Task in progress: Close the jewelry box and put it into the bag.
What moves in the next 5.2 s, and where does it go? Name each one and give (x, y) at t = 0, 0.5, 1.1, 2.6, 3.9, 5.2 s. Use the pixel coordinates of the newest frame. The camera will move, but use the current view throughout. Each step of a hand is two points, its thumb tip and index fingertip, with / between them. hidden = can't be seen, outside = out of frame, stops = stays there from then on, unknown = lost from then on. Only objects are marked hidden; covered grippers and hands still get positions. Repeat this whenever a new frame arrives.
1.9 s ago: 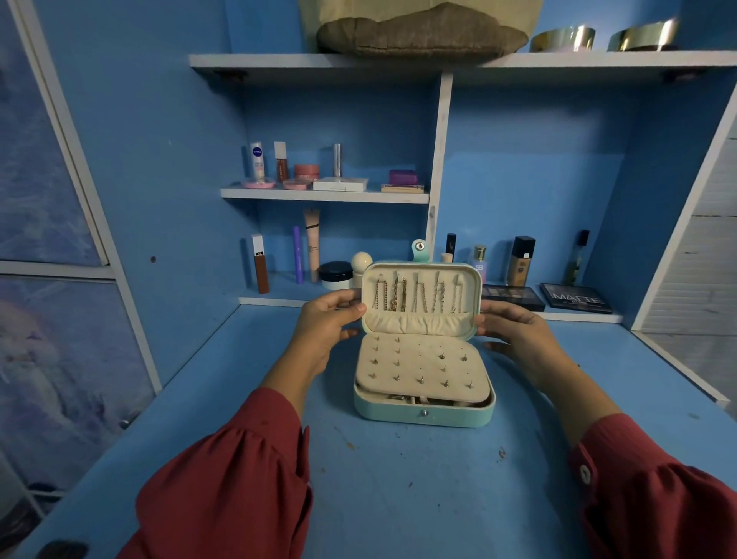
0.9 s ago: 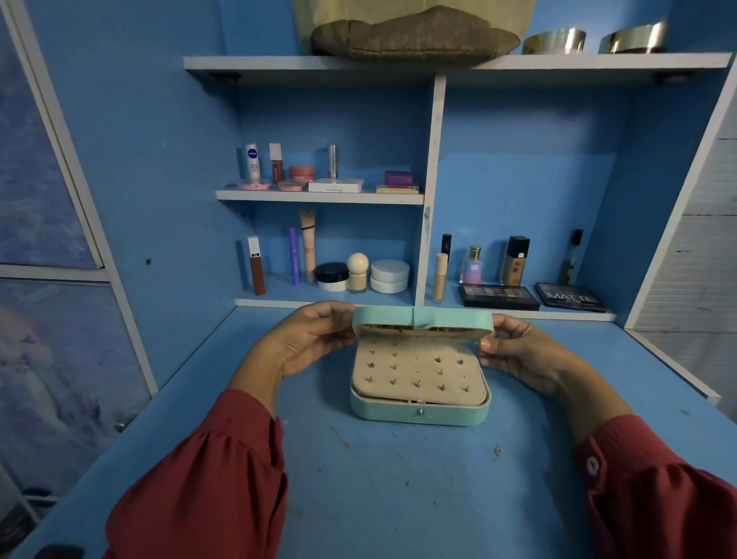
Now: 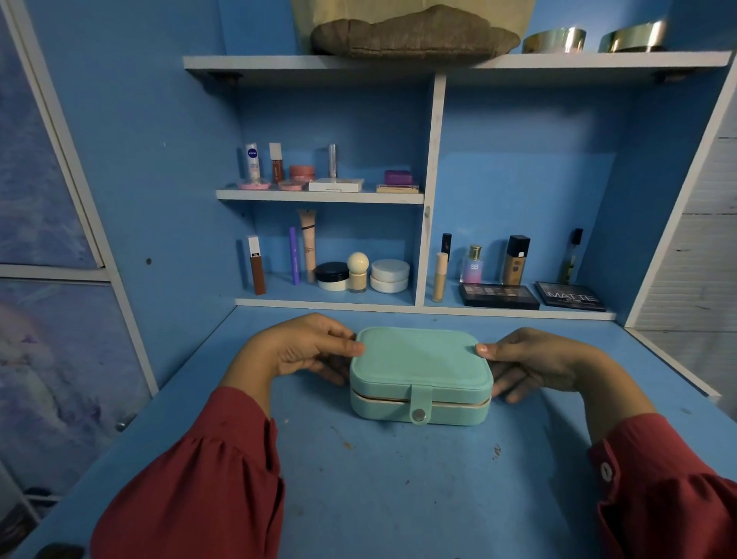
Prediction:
mint green jewelry box: (420, 375) (420, 335) (418, 334) (412, 324) (415, 324) (473, 333)
left hand: (363, 350)/(366, 354) (367, 311)/(372, 315) (387, 319)/(374, 308) (403, 347)/(391, 300) (411, 308)/(383, 290) (459, 334)/(444, 311)
right hand: (477, 350)/(474, 374) (467, 317)/(464, 334) (436, 339)/(458, 313) (423, 352)/(432, 303) (422, 357)/(445, 290) (532, 304)/(517, 311)

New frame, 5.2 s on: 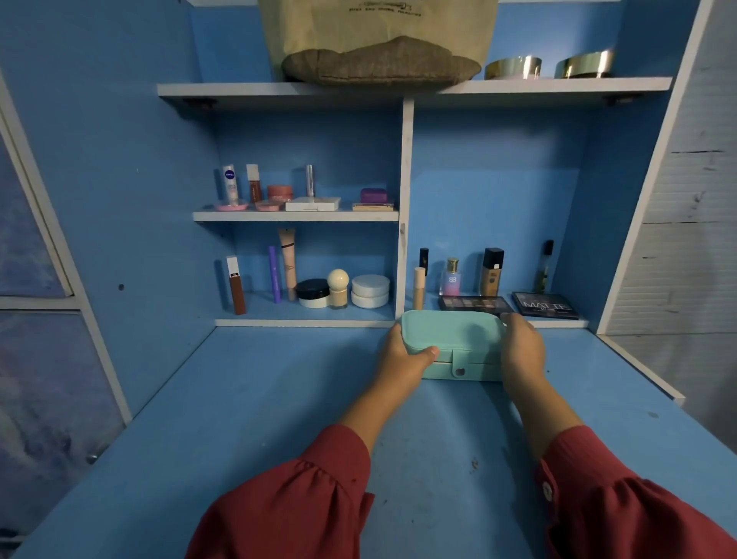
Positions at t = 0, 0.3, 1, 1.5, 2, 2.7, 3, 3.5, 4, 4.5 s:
tan "Delicious" tote bag: (379, 39) (379, 39) outside outside outside outside (346, 6) (323, 255) (337, 342) (326, 349)
left hand: (436, 348)/(421, 325) (396, 298)/(369, 265) (299, 19)/outside (338, 37)/(303, 43) (301, 48)/(290, 25) (256, 23)/outside (232, 141)/(206, 76) (239, 311)/(226, 273) (243, 364)/(234, 321) (294, 187)/(298, 239)
right hand: (506, 316)/(493, 323) (470, 272)/(467, 264) outside (443, 32)/(484, 20) (441, 22)/outside outside (505, 89)/(484, 71) (453, 260)/(423, 267) (438, 298)/(440, 345) (399, 243)/(385, 278)

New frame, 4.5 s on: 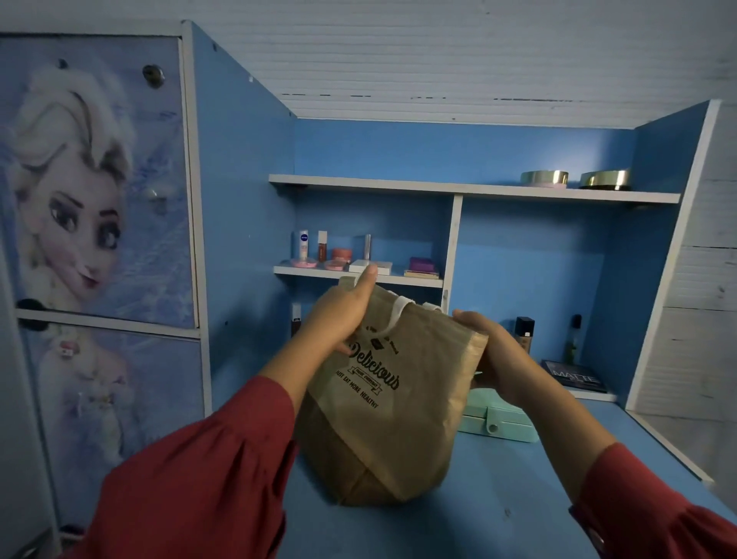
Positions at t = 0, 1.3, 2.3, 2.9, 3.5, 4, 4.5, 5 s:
tan "Delicious" tote bag: (386, 392) (387, 365) (379, 377) (377, 376) (367, 376) (368, 366) (366, 377) (360, 370)
left hand: (376, 264)/(367, 299) (412, 313)/(417, 315) (413, 326)/(422, 321) (410, 319)/(417, 316) (421, 324)/(428, 320) (399, 325)/(406, 313) (394, 310)/(401, 307) (365, 260)/(379, 259)
right hand: (451, 312)/(437, 338) (455, 351)/(455, 351) (465, 349)/(471, 358) (444, 345)/(451, 353) (420, 360)/(420, 371) (338, 399)/(335, 418) (343, 406)/(342, 394) (347, 413)/(346, 414)

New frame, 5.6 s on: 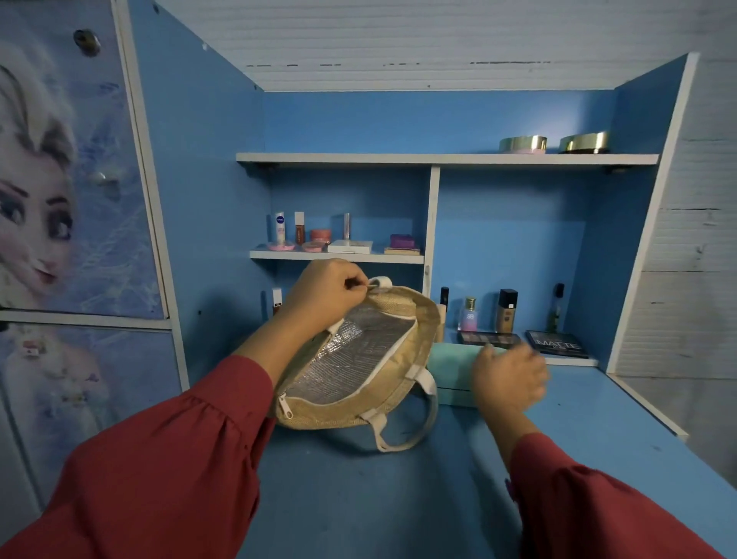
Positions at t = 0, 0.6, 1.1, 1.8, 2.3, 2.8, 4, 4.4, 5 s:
mint green jewelry box: (461, 372) (468, 358) (475, 332) (351, 354) (347, 348) (339, 362) (376, 368) stops
tan "Delicious" tote bag: (355, 357) (356, 356) (352, 349) (351, 352) (352, 362) (349, 366) (364, 372) (363, 367) (363, 379)
left hand: (364, 286)/(370, 285) (364, 285)/(370, 284) (360, 283)/(367, 281) (360, 278)/(368, 275) (373, 289)/(383, 287) (375, 299)/(384, 294) (394, 321)/(400, 306) (350, 359)/(379, 294) (310, 383)/(360, 317)
right hand: (493, 349)/(515, 354) (472, 348)/(512, 343) (493, 310)/(540, 301) (362, 330)/(378, 333) (340, 330)/(348, 343) (355, 393)/(362, 390) (304, 406)/(307, 403) (327, 379)/(323, 390) (319, 393)/(310, 392)

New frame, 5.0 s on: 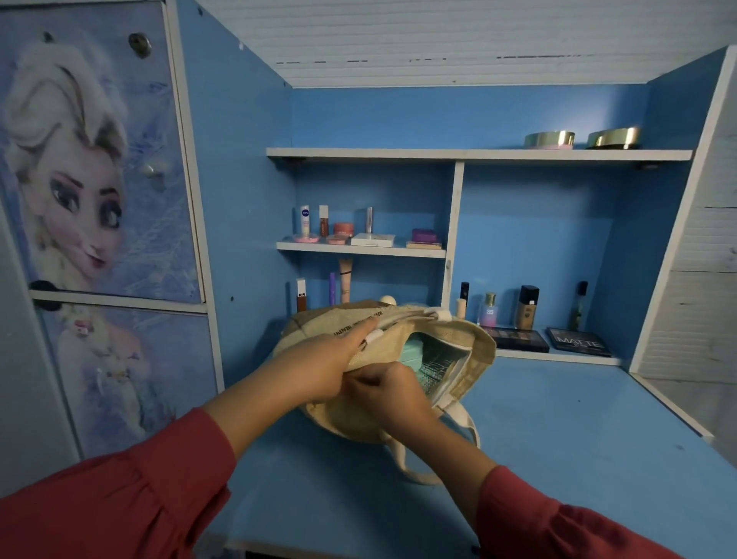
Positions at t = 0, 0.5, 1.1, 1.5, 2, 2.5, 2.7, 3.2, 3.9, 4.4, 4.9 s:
tan "Delicious" tote bag: (386, 367) (377, 367) (375, 366) (379, 368) (404, 330) (443, 352) (442, 355) (442, 356) (448, 336) (446, 325) (446, 336)
left hand: (335, 368)/(383, 307) (323, 384)/(360, 324) (317, 390)/(362, 349) (386, 401)/(383, 391) (391, 290)/(374, 294) (374, 290)/(357, 277) (372, 297)/(352, 283) (386, 355)/(348, 326) (392, 340)/(357, 319) (393, 365)/(343, 314) (404, 397)/(358, 331)
right hand: (344, 378)/(335, 377) (381, 384)/(374, 385) (489, 373)/(493, 382) (452, 353)/(452, 360) (454, 264)/(447, 236) (407, 255)/(378, 248) (410, 243)/(403, 240) (550, 343)/(531, 357) (553, 322)/(526, 334) (532, 317)/(521, 316) (485, 384)/(509, 342)

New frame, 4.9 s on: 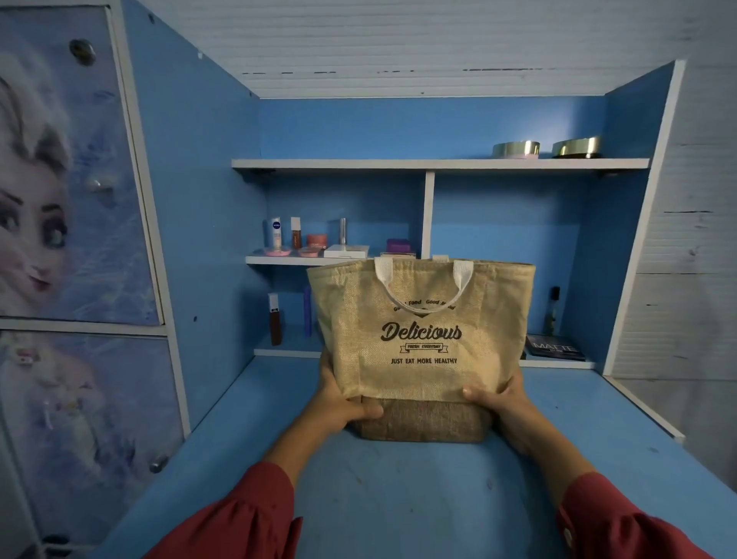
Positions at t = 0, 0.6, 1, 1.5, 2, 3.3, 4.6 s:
tan "Delicious" tote bag: (421, 348) (418, 346) (424, 349) (420, 345) (422, 350) (470, 339) (521, 343)
left hand: (381, 414)/(333, 346) (368, 376)/(325, 334) (358, 341)/(339, 349) (352, 320)/(327, 311) (351, 273)/(338, 272) (415, 366)/(381, 327) (464, 379)/(422, 338)
right hand: (462, 397)/(485, 351) (462, 380)/(489, 341) (505, 335)/(523, 334) (520, 305)/(532, 301) (497, 258)/(502, 265) (552, 342)/(549, 346) (604, 345)/(606, 346)

